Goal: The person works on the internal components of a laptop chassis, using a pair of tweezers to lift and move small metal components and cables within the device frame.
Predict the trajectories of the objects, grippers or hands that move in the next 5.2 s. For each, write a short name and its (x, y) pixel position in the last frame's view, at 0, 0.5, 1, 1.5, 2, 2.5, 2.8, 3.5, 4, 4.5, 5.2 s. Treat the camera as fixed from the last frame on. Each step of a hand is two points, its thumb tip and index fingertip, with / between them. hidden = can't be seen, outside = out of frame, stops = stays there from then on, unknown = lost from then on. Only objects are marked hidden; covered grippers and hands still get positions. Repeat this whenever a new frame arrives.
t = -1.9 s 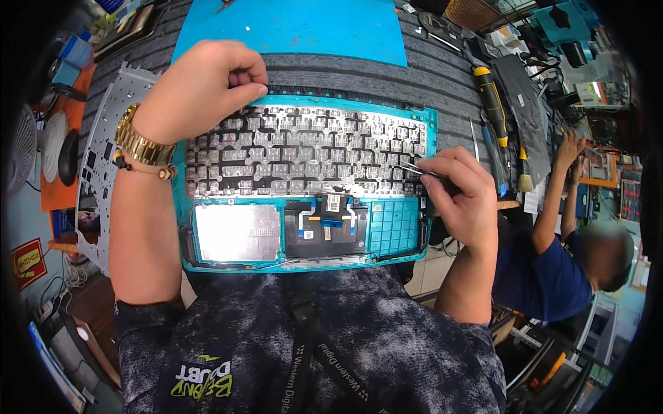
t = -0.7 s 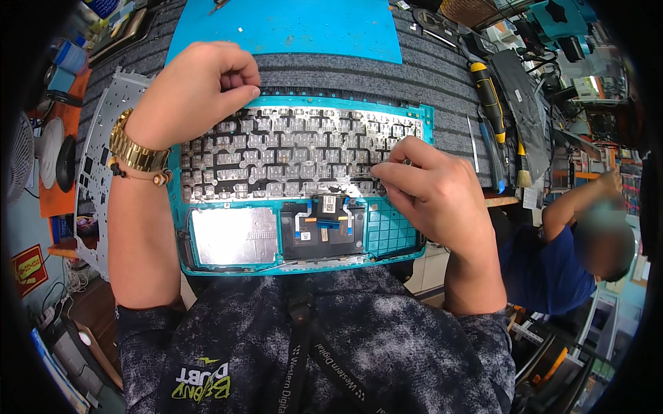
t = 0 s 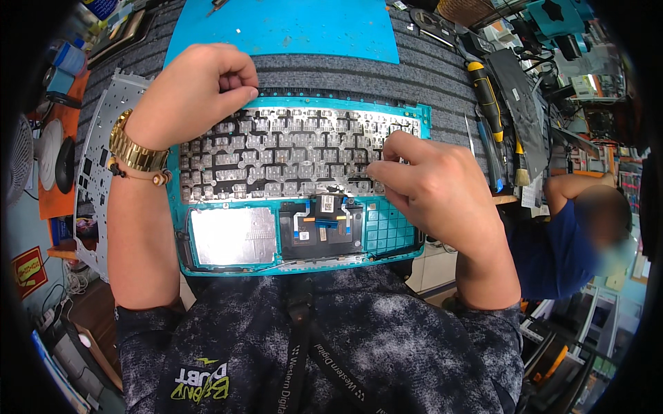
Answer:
metal tweezers: (377, 179) (376, 179) (380, 176) (383, 42) (382, 44) (387, 49) (392, 44) (378, 98) (344, 164) (328, 173) (329, 172)
right hand: (393, 180)/(401, 183) (392, 185)/(381, 174) (398, 176)/(392, 169) (382, 45)/(378, 39) (386, 47)/(373, 39) (394, 51)/(366, 38) (407, 52)/(378, 32) (391, 103)/(373, 88) (354, 168)/(339, 159) (344, 179)/(328, 172) (343, 177)/(328, 172)

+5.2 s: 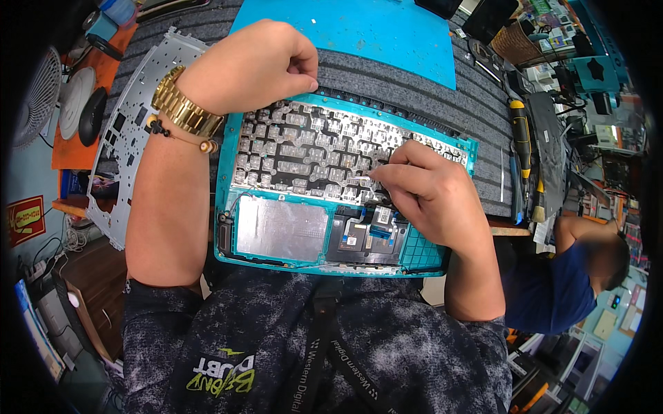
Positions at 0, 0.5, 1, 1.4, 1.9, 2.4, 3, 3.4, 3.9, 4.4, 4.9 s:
metal tweezers: (379, 179) (393, 172) (436, 67) (436, 69) (419, 95) (368, 143) (355, 134) (356, 135) (381, 81) (407, 52) (411, 54)
left hand: (312, 84)/(305, 78) (310, 83)/(305, 78) (309, 83)/(303, 77) (310, 83)/(304, 77) (293, 78)/(286, 72) (293, 78)/(290, 71) (285, 78)/(281, 73) stops
right hand: (391, 186)/(379, 179) (399, 177)/(390, 167) (439, 69)/(431, 60) (436, 72)/(429, 60) (426, 103)/(418, 87) (378, 149)/(370, 136) (365, 141)/(357, 128) (367, 140)/(357, 128) (388, 86)/(380, 75) (415, 57)/(398, 45) (423, 61)/(393, 41)

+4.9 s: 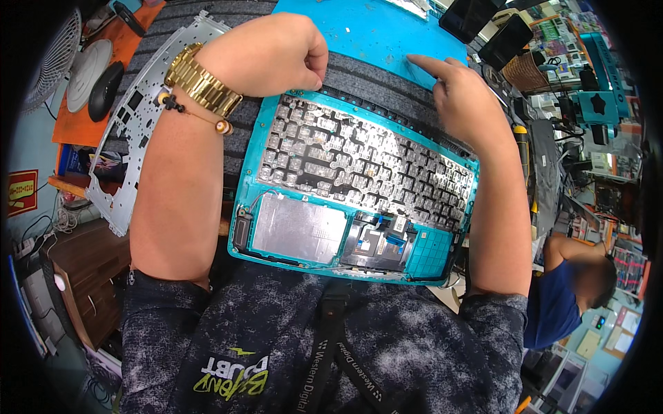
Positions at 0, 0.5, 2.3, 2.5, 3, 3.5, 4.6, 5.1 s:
metal tweezers: (431, 73) (437, 66) (363, 140) (364, 144) (394, 113) (443, 70) stops
right hand: (442, 82)/(416, 59) (440, 79)/(430, 55) (372, 150)/(375, 138) (372, 153)/(375, 143) (405, 117)/(409, 109) (445, 77)/(446, 67) stops

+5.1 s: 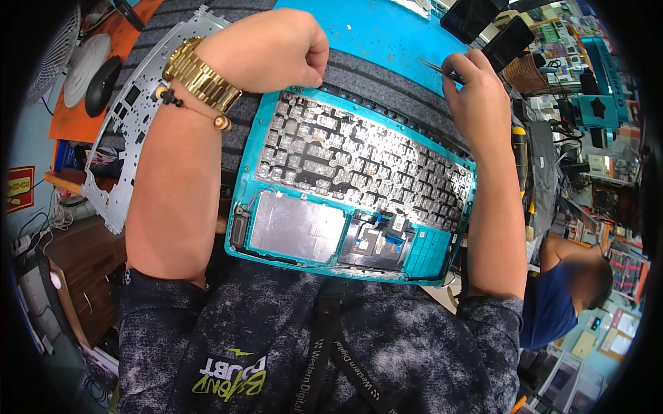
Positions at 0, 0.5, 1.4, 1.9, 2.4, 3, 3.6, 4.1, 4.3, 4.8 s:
metal tweezers: (444, 70) (437, 70) (437, 64) (448, 59) (450, 62) (448, 61) (450, 60) (424, 82) (417, 74) (425, 82)
right hand: (448, 76)/(449, 68) (443, 76)/(431, 60) (446, 72)/(430, 56) (436, 59)/(447, 60) (436, 62)/(441, 54) (435, 59)/(435, 54) (438, 62)/(442, 58) (415, 82)/(418, 75) (408, 77)/(410, 71) (417, 83)/(415, 73)

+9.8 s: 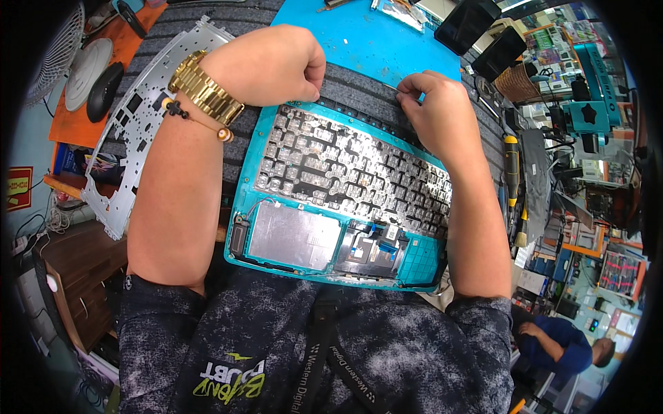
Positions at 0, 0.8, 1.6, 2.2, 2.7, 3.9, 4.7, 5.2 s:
metal tweezers: (411, 96) (418, 83) (425, 70) (426, 75) (357, 131) (350, 126) (417, 72) (413, 60)
right hand: (404, 96)/(404, 91) (416, 83)/(406, 71) (415, 66)/(417, 63) (421, 79)/(420, 69) (360, 143)/(353, 128) (355, 130)/(348, 119) (408, 68)/(408, 63) (403, 60)/(406, 60)

